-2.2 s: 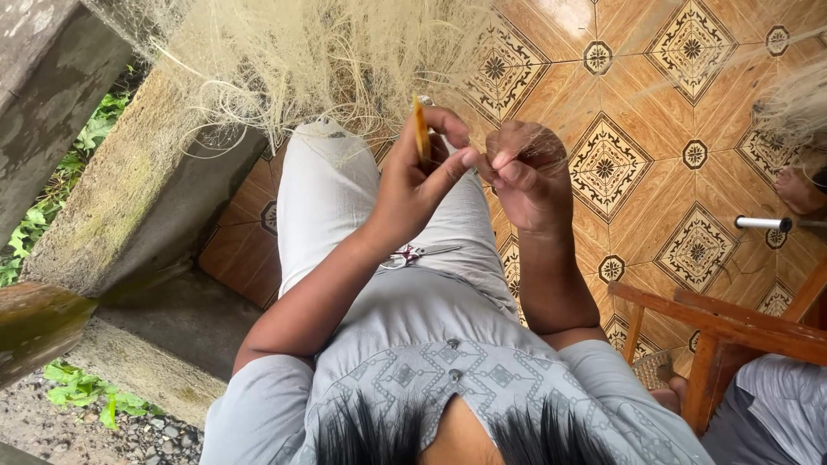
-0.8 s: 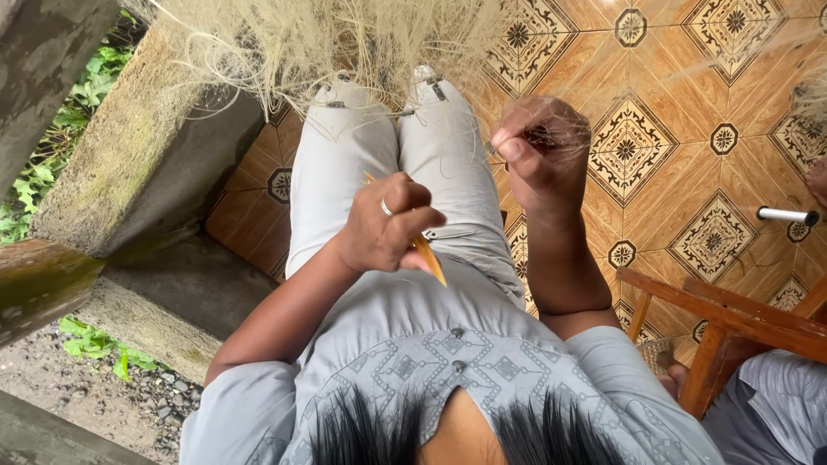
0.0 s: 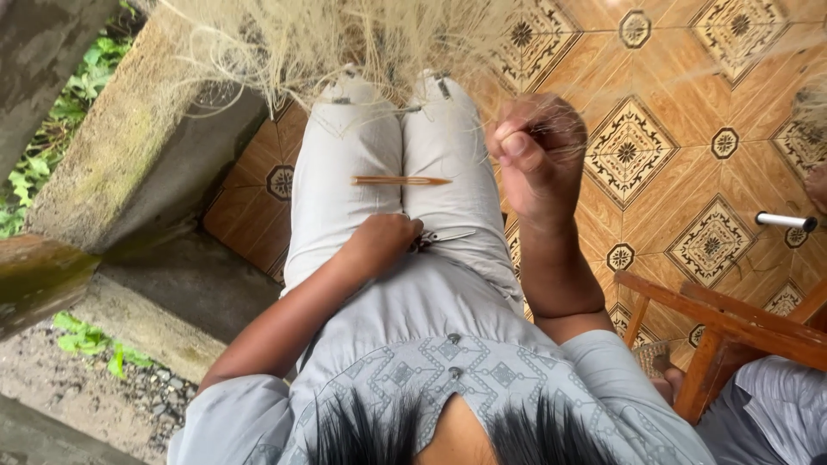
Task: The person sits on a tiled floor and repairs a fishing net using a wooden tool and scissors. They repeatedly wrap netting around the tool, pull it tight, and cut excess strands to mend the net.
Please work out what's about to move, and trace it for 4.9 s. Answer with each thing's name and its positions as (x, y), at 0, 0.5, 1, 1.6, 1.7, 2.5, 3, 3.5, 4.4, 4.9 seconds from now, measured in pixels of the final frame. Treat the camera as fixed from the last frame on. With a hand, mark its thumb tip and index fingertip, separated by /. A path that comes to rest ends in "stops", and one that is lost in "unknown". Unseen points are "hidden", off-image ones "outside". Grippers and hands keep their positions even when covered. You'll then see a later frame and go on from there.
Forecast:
metal scissors: (429, 238) (421, 243) (439, 207) (439, 190) (439, 189) (428, 190) (427, 196) (419, 195) stops
pale nylon fishing net: (349, 41) (331, 3) outside (329, 4) (327, 1) (335, 8) (332, 8) (335, 9) (338, 12) (339, 16)
left hand: (402, 237)/(409, 234) (393, 237)/(406, 233) (440, 221)/(432, 187) (441, 196)/(438, 168) (437, 194)/(437, 166) (425, 187)/(434, 156) (428, 193)/(434, 165) (421, 178)/(432, 153) stops
right hand: (506, 140)/(506, 138) (513, 130)/(509, 132) (523, 139)/(519, 137) (503, 149)/(505, 146) (501, 152)/(504, 149) (490, 166)/(489, 157) (488, 165)/(488, 156) (487, 168)/(495, 164) (484, 171)/(484, 161) (482, 173)/(483, 160)

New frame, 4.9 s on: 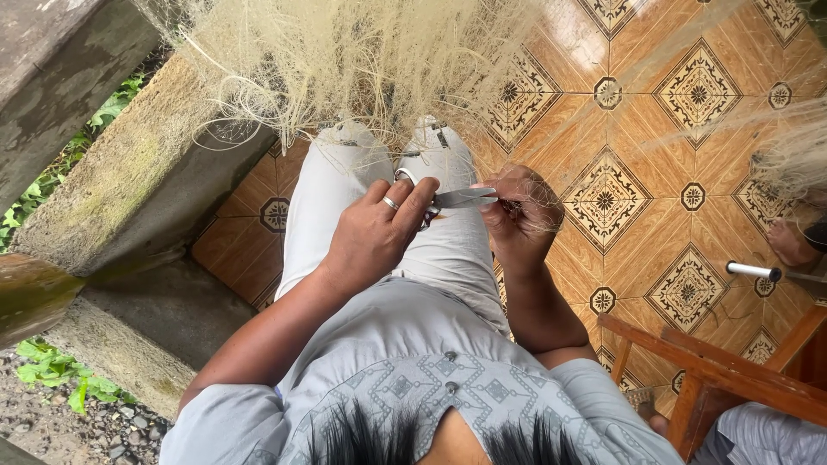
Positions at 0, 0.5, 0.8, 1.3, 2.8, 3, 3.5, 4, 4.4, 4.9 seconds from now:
wooden netting needle: (359, 210) (359, 210) (359, 210) (415, 209) (453, 123) (433, 114) (409, 116) (439, 113) (591, 158) (477, 112)
metal scissors: (439, 201) (441, 244) (424, 273) (418, 270) stops
left hand: (420, 204)/(432, 182) (429, 231)/(440, 221) (402, 274)/(413, 274) (402, 214)/(402, 204) (442, 140)/(440, 144) (424, 133)/(428, 140) (410, 133)/(413, 135) (424, 129)/(426, 126) (509, 189)/(480, 190) (454, 127)/(463, 141)
right hand: (480, 202)/(480, 191) (501, 185)/(489, 180) (542, 178)/(524, 174) (550, 176)/(525, 176) (587, 171)/(567, 160) (582, 182)/(559, 178) (583, 172)/(565, 162) (570, 165)/(566, 162) (552, 161)/(547, 158) (600, 153)/(598, 154)

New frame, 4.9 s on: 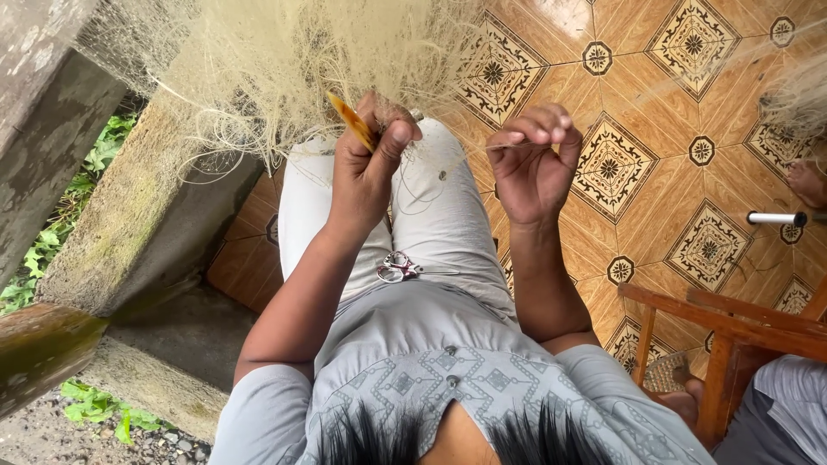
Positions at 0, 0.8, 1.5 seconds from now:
wooden netting needle: (354, 123) (380, 159) (351, 182)
left hand: (404, 126)/(419, 137) (446, 167)/(412, 183) (401, 175)/(412, 189)
right hand: (569, 126)/(568, 128) (462, 149)/(455, 151) (511, 147)/(529, 96)

